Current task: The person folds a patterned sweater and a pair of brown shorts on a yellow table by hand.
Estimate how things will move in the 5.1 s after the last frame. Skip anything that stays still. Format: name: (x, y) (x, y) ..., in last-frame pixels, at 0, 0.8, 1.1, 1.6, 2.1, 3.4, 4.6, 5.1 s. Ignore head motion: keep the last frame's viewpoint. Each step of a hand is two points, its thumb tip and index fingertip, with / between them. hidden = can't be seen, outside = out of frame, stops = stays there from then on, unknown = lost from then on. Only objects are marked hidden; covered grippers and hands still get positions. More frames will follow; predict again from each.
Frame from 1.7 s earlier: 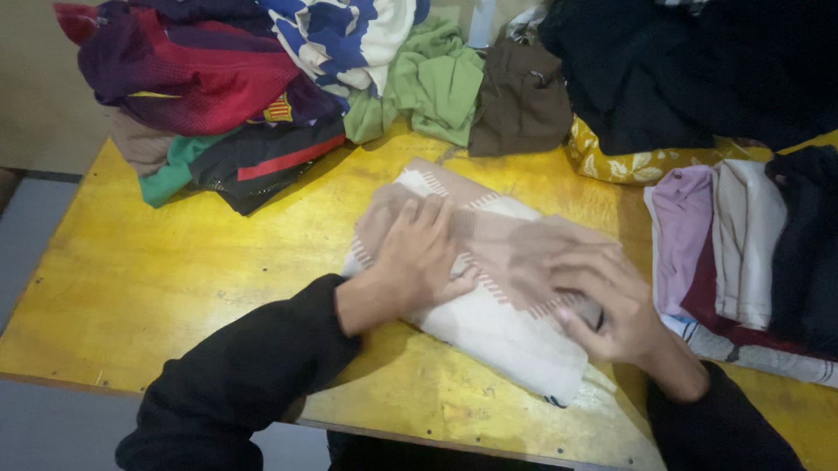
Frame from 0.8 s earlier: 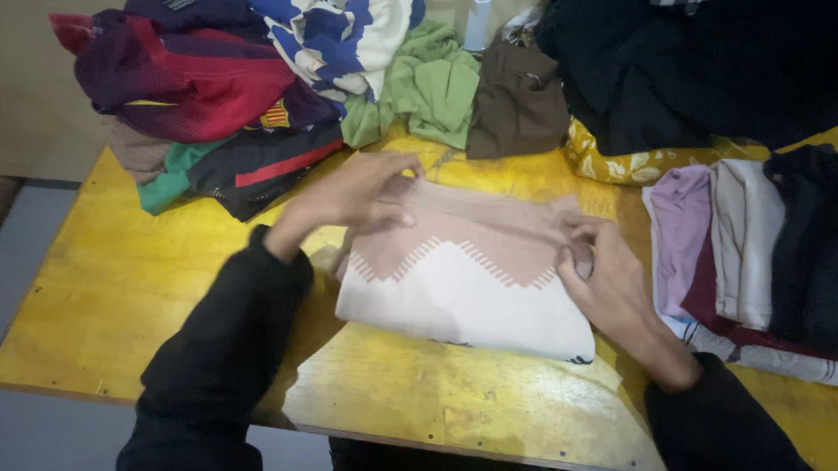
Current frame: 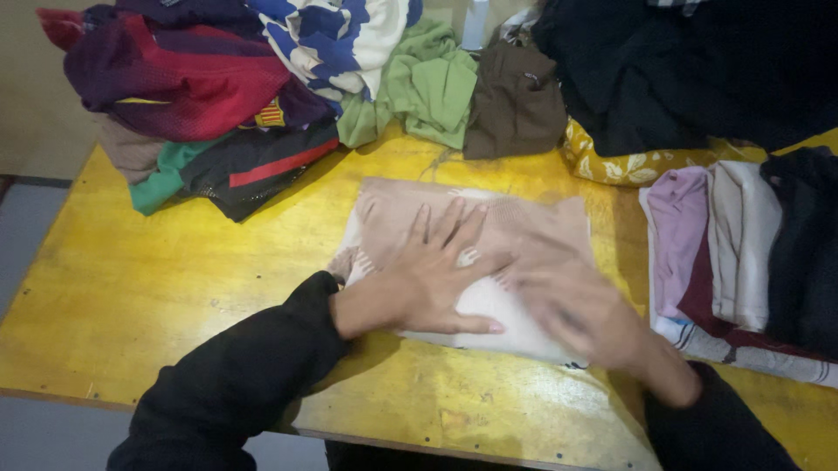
left hand: (493, 330)/(510, 251) (497, 351)/(498, 254) (497, 349)/(494, 258) (494, 351)/(494, 260) (496, 349)/(502, 251) (457, 317)/(457, 246) stops
right hand: (541, 310)/(517, 283) (555, 253)/(552, 208) (523, 307)/(506, 257) (520, 315)/(498, 262) (522, 309)/(507, 244) (515, 307)/(495, 248) (544, 253)/(532, 205) (541, 256)/(535, 205)

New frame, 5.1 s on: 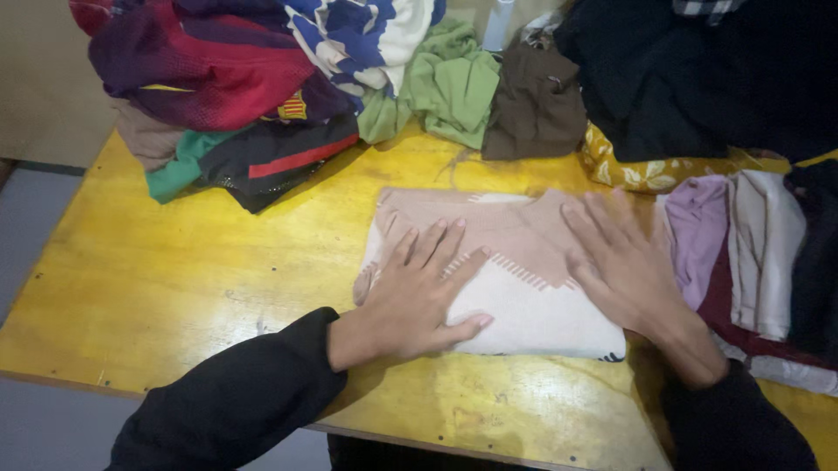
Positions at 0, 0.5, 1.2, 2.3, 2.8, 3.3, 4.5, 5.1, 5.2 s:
pink and white patterned sweater: (495, 272) (495, 274) (486, 274) outside outside outside (827, 246) stops
brown shorts: (534, 102) (534, 102) (534, 102) (534, 102) (534, 102) (534, 102) (538, 113) (537, 153) (533, 158)
left hand: (482, 323)/(480, 250) (482, 323)/(481, 247) (397, 256)/(359, 214) outside/(836, 106) outside/(827, 172) (687, 283)/(686, 218) (519, 199)/(525, 167) (507, 214)/(500, 181) (506, 204)/(484, 152)
right hand: (564, 261)/(560, 209) (569, 259)/(568, 206) (592, 289)/(623, 250) unknown

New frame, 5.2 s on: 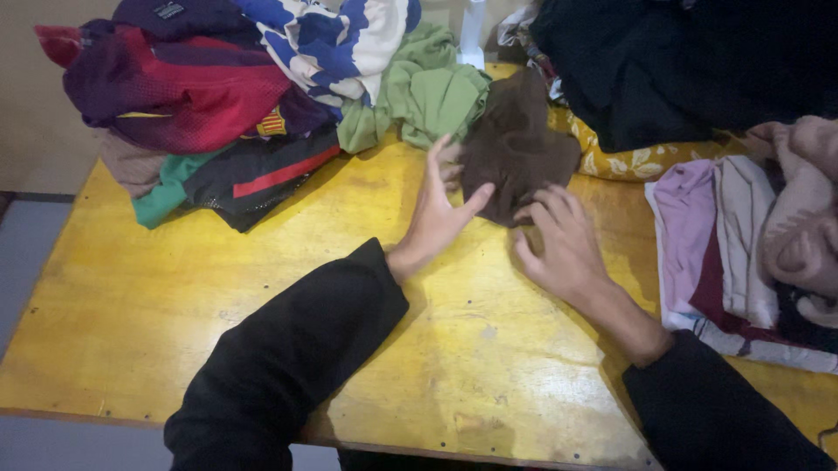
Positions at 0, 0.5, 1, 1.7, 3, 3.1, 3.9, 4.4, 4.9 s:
brown shorts: (517, 147) (522, 184) (546, 263) (465, 228) (500, 300) (498, 295) (491, 273) (503, 264) (501, 264)
left hand: (492, 194)/(466, 145) (518, 282)/(522, 254) (513, 313)/(534, 194) (449, 142)/(437, 92) (419, 260)/(429, 220) (406, 237)/(419, 197) (486, 247)/(488, 200) (464, 302)/(452, 266) (453, 322)/(468, 270)
right hand: (522, 236)/(523, 211) (529, 261)/(548, 206) (614, 254)/(571, 254) (559, 232)/(582, 163) (588, 216)/(580, 203) (599, 199)/(604, 188) (522, 259)/(516, 210) (544, 238)/(541, 189) (532, 265)/(515, 220)

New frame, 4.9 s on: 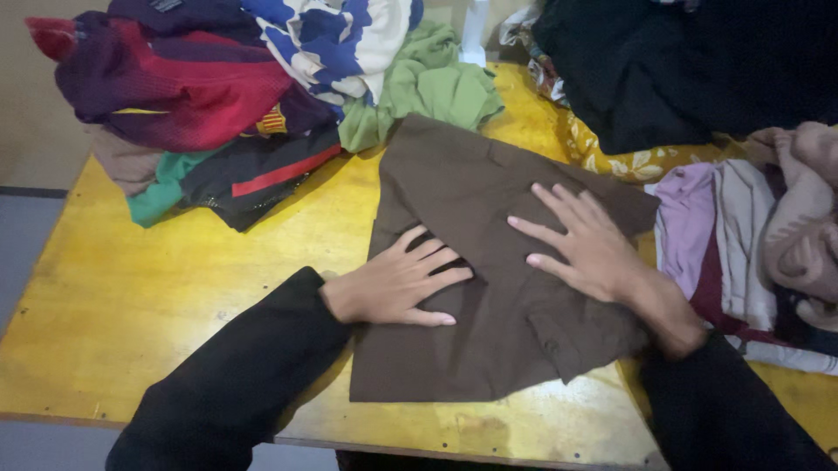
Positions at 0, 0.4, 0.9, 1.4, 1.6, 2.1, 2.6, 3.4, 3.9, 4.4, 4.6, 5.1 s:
brown shorts: (498, 264) (481, 289) (472, 305) (478, 297) (480, 298) (488, 309) (484, 296) (494, 256) (497, 324) (492, 315) (487, 286) (477, 274)
left hand: (450, 323)/(464, 270) (436, 331)/(433, 293) (442, 267)/(451, 206) (472, 280)/(472, 217) (461, 293)/(469, 225) (471, 304)/(476, 238) (420, 190)/(442, 135) (373, 111)/(377, 96) (420, 419)/(420, 349) (461, 362)/(478, 276) (446, 335)/(460, 250) (450, 300)/(451, 226)
right hand: (529, 265)/(511, 220) (536, 261)/(509, 217) (501, 280)/(487, 225) (493, 293)/(475, 241) (524, 250)/(517, 199) (524, 258)/(513, 205) (567, 226)/(589, 192) (625, 201)/(632, 161) (565, 338)/(550, 281) (528, 284)/(519, 230) (562, 245)/(566, 202) (570, 237)/(579, 225)

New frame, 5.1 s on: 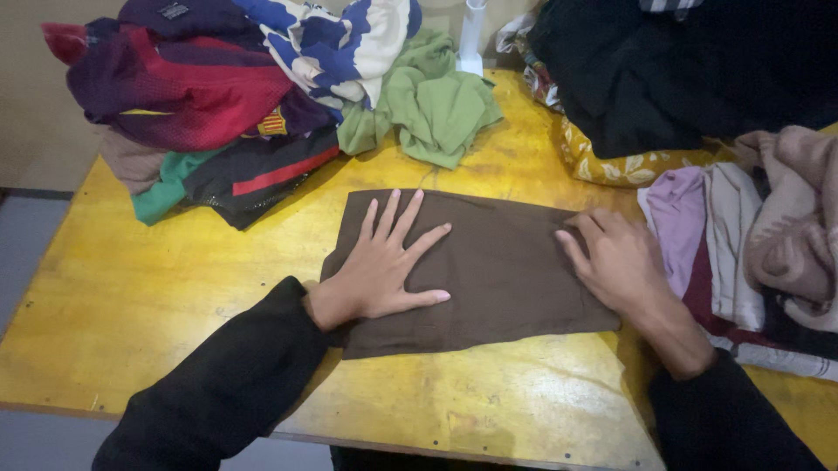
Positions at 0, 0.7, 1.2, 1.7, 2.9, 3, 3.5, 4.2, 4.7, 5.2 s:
brown shorts: (471, 272) (477, 285) (470, 294) (476, 283) (469, 249) (466, 249) (454, 260) (472, 308) (510, 316) (521, 308)
left hand: (445, 297)/(447, 224) (452, 323)/(423, 273) (378, 280)/(446, 269) (427, 329)/(456, 288) (462, 329)/(477, 275) (464, 328)/(471, 274) (464, 347)/(483, 276) (487, 347)/(477, 252) (504, 352)/(507, 259) (513, 344)/(508, 246)
right hand: (563, 237)/(572, 225) (553, 277)/(512, 225) (558, 332)/(502, 270) (548, 360)/(487, 283) (514, 286)/(504, 239) (512, 292)/(505, 245) (502, 353)/(478, 322) (514, 311)/(484, 255) (492, 321)/(469, 267) (555, 272)/(541, 220)

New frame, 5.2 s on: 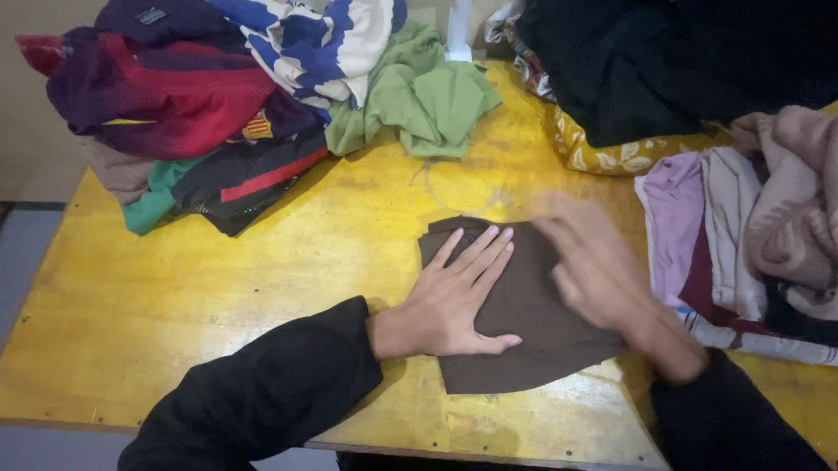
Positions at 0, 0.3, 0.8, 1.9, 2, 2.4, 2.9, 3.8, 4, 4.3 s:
brown shorts: (521, 306) (523, 306) (520, 304) (518, 311) (509, 293) (493, 270) (470, 257) (453, 244) (444, 255) (449, 287)
left hand: (514, 343)/(505, 243) (513, 346)/(506, 244) (513, 344)/(504, 246) (504, 348)/(534, 293) (492, 316)/(511, 253) (503, 298)/(491, 225) (482, 285)/(482, 221) (451, 249)/(464, 198) (432, 234)/(447, 190) (445, 260)/(466, 218)
right hand: (554, 268)/(538, 215) (539, 265)/(529, 215) (521, 290)/(508, 231) (551, 272)/(529, 220) (550, 268)/(533, 215) (542, 276)/(516, 220) (533, 277)/(523, 221) (497, 316)/(496, 275) (516, 307)/(497, 278) (542, 269)/(536, 250)

